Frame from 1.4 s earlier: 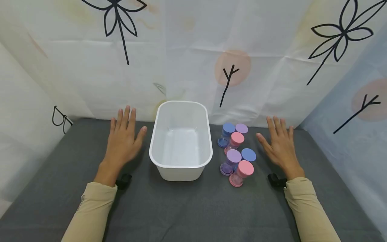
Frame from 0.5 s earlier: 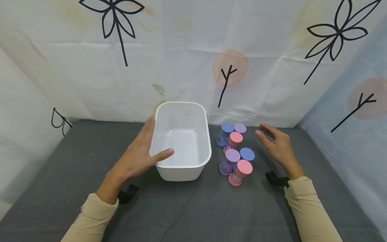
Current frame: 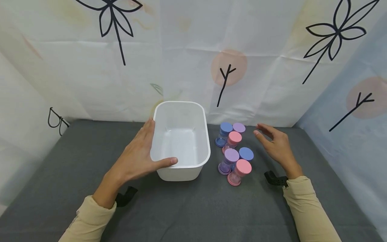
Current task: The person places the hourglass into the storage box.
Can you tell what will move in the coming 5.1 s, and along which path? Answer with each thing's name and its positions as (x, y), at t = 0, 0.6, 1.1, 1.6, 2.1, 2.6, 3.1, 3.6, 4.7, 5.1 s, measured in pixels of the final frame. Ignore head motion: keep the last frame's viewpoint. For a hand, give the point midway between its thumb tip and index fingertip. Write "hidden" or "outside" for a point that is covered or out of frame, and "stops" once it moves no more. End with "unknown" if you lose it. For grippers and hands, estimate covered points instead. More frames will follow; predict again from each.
blue hourglass: (243, 157) (243, 157) (243, 157) (243, 157) (243, 158) (245, 156) (258, 145) (261, 126) (182, 100) (173, 104)
right hand: (256, 129) (253, 136) (250, 146) (249, 153) (246, 155) (249, 152) (264, 140) (269, 118) (182, 86) (170, 91)

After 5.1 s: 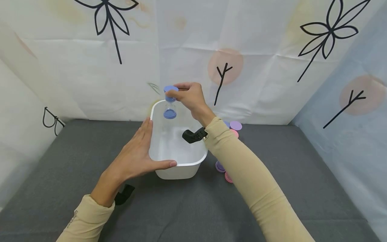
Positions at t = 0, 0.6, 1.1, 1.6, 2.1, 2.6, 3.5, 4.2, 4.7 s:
blue hourglass: (171, 103) (168, 112) (168, 118) (168, 125) stops
right hand: (167, 90) (163, 101) (163, 108) (162, 115) (162, 118) (163, 119) (163, 118) (162, 108) (171, 96)

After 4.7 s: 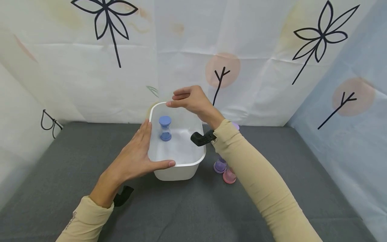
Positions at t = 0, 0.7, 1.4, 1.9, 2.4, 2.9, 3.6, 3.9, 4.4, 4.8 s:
pink hourglass: (232, 174) (232, 174) (232, 174) (232, 174) (234, 171) (239, 167) (243, 137) (226, 123) (190, 114) (171, 117)
right hand: (169, 99) (213, 112) (237, 140) (239, 159) (236, 166) (240, 162) (244, 130) (228, 115) (187, 104) (166, 108)

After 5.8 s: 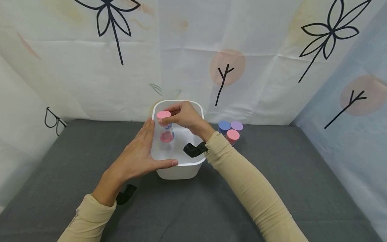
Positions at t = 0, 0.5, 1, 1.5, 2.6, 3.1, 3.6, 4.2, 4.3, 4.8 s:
pink hourglass: (166, 127) (169, 135) (172, 138) (169, 139) stops
right hand: (159, 117) (162, 127) (164, 131) (165, 133) (166, 136) (167, 136) (168, 131) (175, 117) (179, 117) (208, 124)

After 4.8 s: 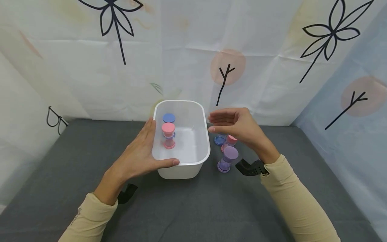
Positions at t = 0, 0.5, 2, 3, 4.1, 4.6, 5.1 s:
purple hourglass: (227, 159) (227, 159) (227, 160) (229, 157) (236, 141) (215, 125) (184, 130)
right hand: (209, 124) (229, 143) (229, 154) (231, 151) (238, 134) (216, 116) (179, 122)

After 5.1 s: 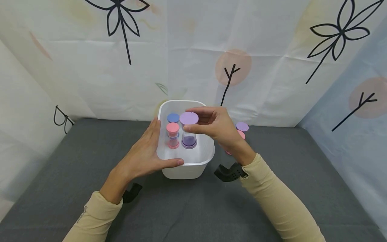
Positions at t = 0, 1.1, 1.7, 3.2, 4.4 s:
purple hourglass: (189, 130) (177, 144) (175, 150) (174, 149) (172, 145)
right hand: (184, 122) (167, 138) (168, 145) (171, 147) (173, 140)

